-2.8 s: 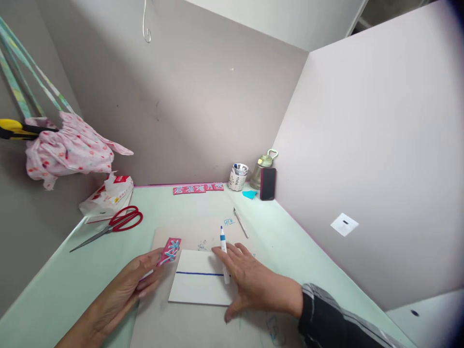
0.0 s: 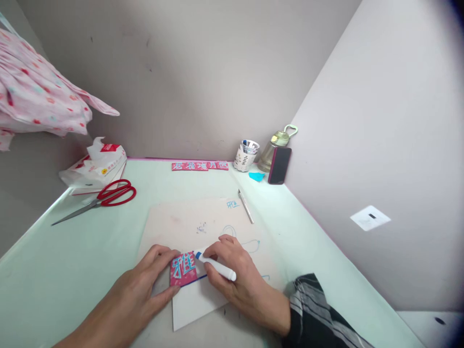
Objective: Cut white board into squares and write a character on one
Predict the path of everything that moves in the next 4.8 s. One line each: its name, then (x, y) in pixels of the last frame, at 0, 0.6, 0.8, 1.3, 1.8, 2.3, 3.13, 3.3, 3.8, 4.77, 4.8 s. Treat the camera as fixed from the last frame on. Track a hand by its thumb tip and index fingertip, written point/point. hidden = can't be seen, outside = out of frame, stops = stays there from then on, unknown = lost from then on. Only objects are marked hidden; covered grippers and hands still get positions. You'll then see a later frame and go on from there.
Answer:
pink square tile with blue character: (183, 269) (184, 270) (184, 270) (184, 278) (184, 278) (185, 289) (186, 297) (186, 298) (187, 305) (208, 259) (208, 258)
white marker with blue tip: (215, 266) (222, 290) (223, 289) (223, 290) (225, 301) (225, 300) (229, 312) (230, 320) (231, 320) (255, 253) (255, 253)
left hand: (180, 278)/(186, 256) (180, 278)/(187, 256) (179, 280)/(185, 257) (178, 287)/(186, 261) (181, 285)/(185, 264) (179, 297)/(187, 275) (179, 305)/(188, 288) (181, 304)/(188, 290) (180, 311)/(189, 298) (207, 264)/(206, 252) (207, 264)/(207, 251)
right hand: (208, 264)/(205, 266) (216, 286)/(213, 292) (216, 284)/(214, 290) (216, 284)/(217, 292) (219, 296)/(217, 303) (217, 296)/(217, 303) (221, 307)/(221, 317) (221, 314)/(221, 325) (222, 315)/(223, 326) (247, 244)/(248, 257) (248, 243)/(248, 257)

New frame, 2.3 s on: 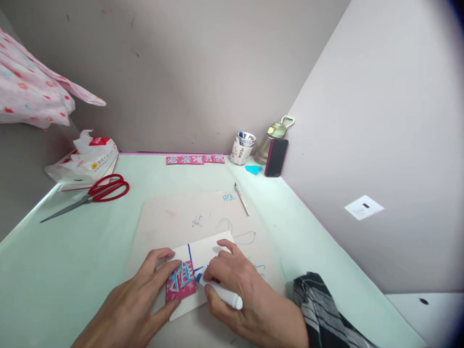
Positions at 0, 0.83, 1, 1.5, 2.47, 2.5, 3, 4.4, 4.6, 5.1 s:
pink square tile with blue character: (181, 281) (181, 289) (181, 290) (182, 296) (203, 251) stops
white marker with blue tip: (219, 291) (222, 302) (224, 309) (225, 309) (248, 244) (249, 244) (250, 242) (235, 244) (235, 245) (239, 254)
left hand: (175, 289)/(182, 268) (175, 296)/(184, 280) (176, 295)/(183, 282) (176, 303)/(184, 289) (202, 256)/(201, 244) (202, 256)/(202, 244) (203, 255)/(201, 246) (198, 257)/(201, 246) (198, 257)/(200, 247) (202, 256)/(202, 248)
right hand: (211, 287)/(211, 294) (215, 298)/(214, 307) (214, 304)/(214, 314) (215, 305)/(216, 315) (241, 235)/(242, 249) (242, 235)/(242, 248) (242, 233)/(242, 244) (228, 244)/(225, 245) (227, 243)/(225, 246) (233, 250)/(233, 260)

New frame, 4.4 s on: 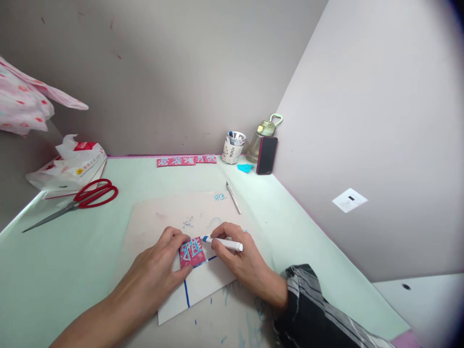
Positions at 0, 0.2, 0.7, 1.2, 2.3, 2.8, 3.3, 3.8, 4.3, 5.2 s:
pink square tile with blue character: (192, 252) (192, 253) (192, 252) (192, 254) (195, 272) (197, 278) (198, 284) (198, 282) (155, 232) (166, 240)
white marker with blue tip: (223, 243) (223, 243) (226, 252) (228, 261) (232, 270) (233, 275) (236, 278) (247, 294) (230, 244) (212, 236)
white marker cap: hidden hidden hidden hidden hidden hidden hidden hidden (126, 269) (127, 296)
left hand: (187, 258)/(191, 247) (188, 258)/(190, 247) (191, 257)/(192, 248) (191, 258)/(192, 254) (193, 277)/(196, 271) (191, 286)/(197, 277) (191, 288)/(197, 280) (193, 287)/(198, 276) (146, 235)/(152, 237) (153, 238)/(166, 252)
right hand: (217, 242)/(213, 244) (216, 242)/(213, 245) (220, 248)/(220, 258) (223, 258)/(225, 267) (226, 270)/(233, 277) (225, 276)/(234, 283) (227, 281)/(237, 287) (243, 300)/(252, 311) (227, 239)/(224, 241) (227, 239)/(216, 226)

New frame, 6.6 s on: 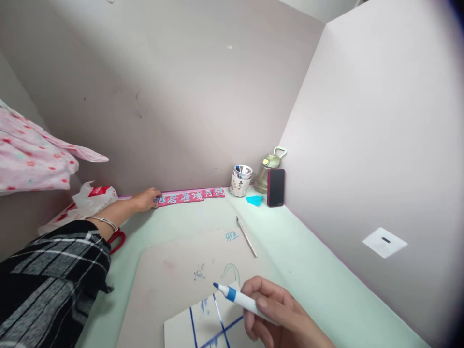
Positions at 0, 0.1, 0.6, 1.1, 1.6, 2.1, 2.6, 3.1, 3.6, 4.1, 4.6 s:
white marker with blue tip: (246, 303) (246, 302) (252, 294) (250, 300) (256, 295) outside outside (251, 197) (247, 164) stops
white marker cap: hidden hidden (137, 241) (156, 330) (141, 340) (163, 347) outside (233, 201) hidden hidden hidden
left hand: (164, 199)/(163, 195) (166, 195)/(165, 193) (140, 221)/(140, 219) (155, 344)/(153, 303) (138, 321)/(144, 322) (161, 347)/(167, 322) outside/(181, 338) (144, 323)/(153, 305) (142, 316)/(152, 302) (147, 320)/(152, 298) outside/(164, 324)
right hand: (259, 295)/(245, 302) (257, 292)/(244, 302) (260, 298)/(247, 293) (263, 312)/(250, 301) (268, 309)/(255, 301) outside outside (261, 193)/(260, 192) (245, 152)/(249, 150) (256, 166)/(253, 162) (235, 296)/(237, 301)

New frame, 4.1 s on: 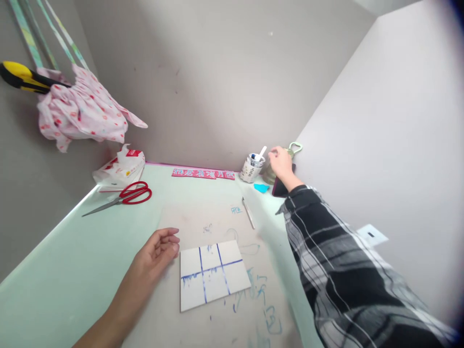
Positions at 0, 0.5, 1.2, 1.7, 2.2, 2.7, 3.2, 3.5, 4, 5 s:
white board with blue grid lines: (213, 273) (213, 270) (210, 261) (210, 267) (206, 265) (205, 261) (205, 262) (203, 265) (203, 263) (182, 261)
yellow and black utility knife: (30, 78) (30, 78) (30, 78) (30, 78) (30, 78) (30, 78) (30, 78) (30, 78) (30, 78) (16, 34)
left hand: (177, 240)/(177, 232) (184, 269)/(184, 250) (170, 254)/(177, 246) (177, 262)/(192, 248) (175, 262)/(189, 245) (169, 252)/(188, 238) (176, 246)/(193, 234) (174, 250)/(193, 237) (174, 245)/(194, 239) (171, 238)/(190, 241)
right hand: (270, 155)/(269, 151) (235, 247)/(236, 251) (240, 233)/(237, 235) (248, 248)/(242, 238) (251, 248)/(237, 244) (249, 243)/(228, 251) (245, 228)/(228, 242) (215, 197)/(217, 196) (200, 181)/(204, 182) outside

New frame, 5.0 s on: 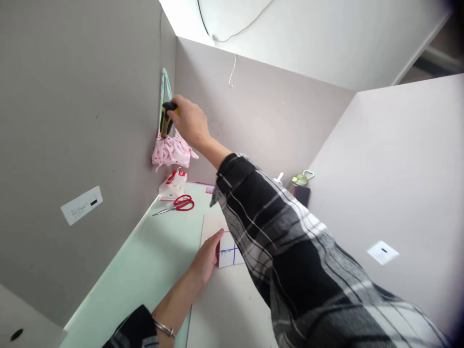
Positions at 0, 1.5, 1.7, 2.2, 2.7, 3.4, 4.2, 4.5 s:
white board with blue grid lines: (230, 249) (258, 276) stops
yellow and black utility knife: (166, 119) (240, 252) (239, 252) (236, 251) (237, 245) (240, 239) (241, 243) (235, 254)
left hand: (224, 230)/(233, 237) (236, 235)/(240, 232) (236, 236)/(240, 232) (233, 234)/(238, 231) (246, 246)/(241, 235) (254, 256)/(248, 248) (241, 242)/(244, 238) (234, 239)/(238, 238)
right hand: (169, 114)/(168, 110) (251, 278)/(243, 270) (246, 274)/(243, 269) (242, 274)/(237, 264) (243, 268)/(236, 253) (249, 271)/(241, 255) (250, 275)/(243, 260) (245, 284)/(237, 274)

